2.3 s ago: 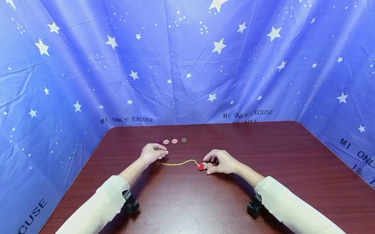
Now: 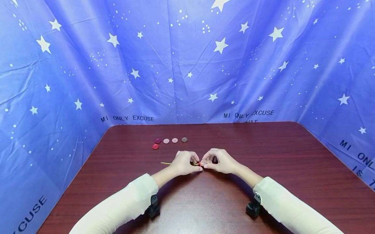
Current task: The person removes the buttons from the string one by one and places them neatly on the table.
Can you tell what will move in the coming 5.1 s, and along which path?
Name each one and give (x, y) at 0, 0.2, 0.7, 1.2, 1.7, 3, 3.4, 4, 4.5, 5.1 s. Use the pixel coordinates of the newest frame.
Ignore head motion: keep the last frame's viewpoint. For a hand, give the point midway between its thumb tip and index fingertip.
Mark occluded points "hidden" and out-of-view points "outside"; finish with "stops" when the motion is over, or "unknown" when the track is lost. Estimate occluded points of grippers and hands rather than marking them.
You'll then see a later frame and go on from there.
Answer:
red button: (200, 164) (199, 164) (197, 161) (196, 160) (194, 160) (184, 158) (181, 157) (180, 156) (179, 157) (175, 155)
yellow string with buttons: (194, 164) (195, 163) (200, 161) (199, 161) (199, 161) (192, 159) stops
left hand: (203, 167) (202, 166) (201, 164) (200, 163) (198, 163) (188, 160) (184, 158) (183, 158) (182, 158) (178, 156)
right hand: (206, 164) (207, 164) (207, 163) (207, 164) (207, 163) (206, 161) (206, 159) (209, 157) stops

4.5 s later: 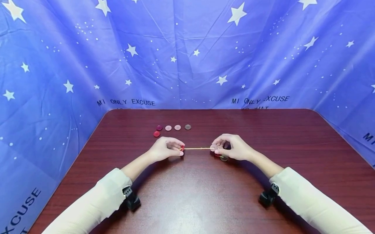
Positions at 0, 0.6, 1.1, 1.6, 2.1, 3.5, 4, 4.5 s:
red button: (182, 149) (178, 148) (172, 148) (168, 148) (165, 147) (159, 147) (162, 148) (164, 139)
yellow string with buttons: (198, 149) (197, 149) (195, 149) (195, 150) (195, 150) (195, 156) stops
left hand: (185, 150) (182, 149) (177, 149) (172, 149) (169, 149) (163, 148) (163, 149) (165, 139)

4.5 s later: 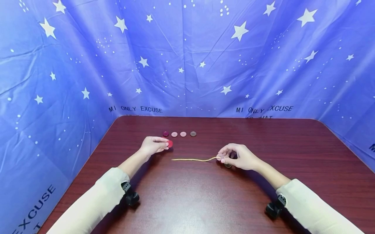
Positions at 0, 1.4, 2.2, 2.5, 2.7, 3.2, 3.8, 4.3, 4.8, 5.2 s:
left hand: (171, 143) (174, 140) (172, 139) (172, 140) (177, 142) (187, 148) (200, 154) (210, 157) (212, 158) (214, 160)

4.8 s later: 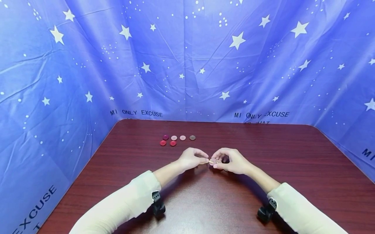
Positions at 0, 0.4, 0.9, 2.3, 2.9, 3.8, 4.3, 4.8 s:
pink button: (212, 162) (211, 162) (210, 162) (203, 158) (198, 158) (193, 156) (191, 155) (188, 156)
left hand: (211, 161) (213, 162) (216, 163) (206, 157) (201, 156) (197, 155) (194, 154) (191, 155)

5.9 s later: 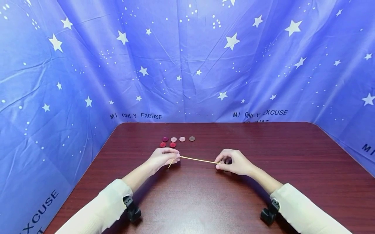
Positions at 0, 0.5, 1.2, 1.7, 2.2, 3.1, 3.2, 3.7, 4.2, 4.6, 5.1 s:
pink button: (178, 156) (173, 155) (167, 155) (166, 155) (168, 155) (179, 148) (180, 148) (181, 146) stops
left hand: (181, 155) (176, 154) (170, 153) (168, 153) (171, 155) (181, 147) stops

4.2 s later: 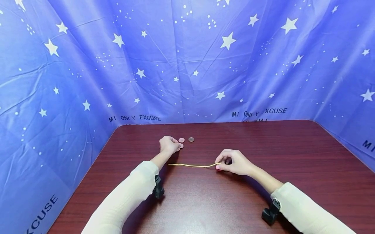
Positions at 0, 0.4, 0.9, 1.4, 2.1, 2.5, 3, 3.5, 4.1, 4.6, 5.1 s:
left hand: (183, 146) (183, 146) (182, 147) (182, 152) (195, 158) (195, 159) (194, 160) stops

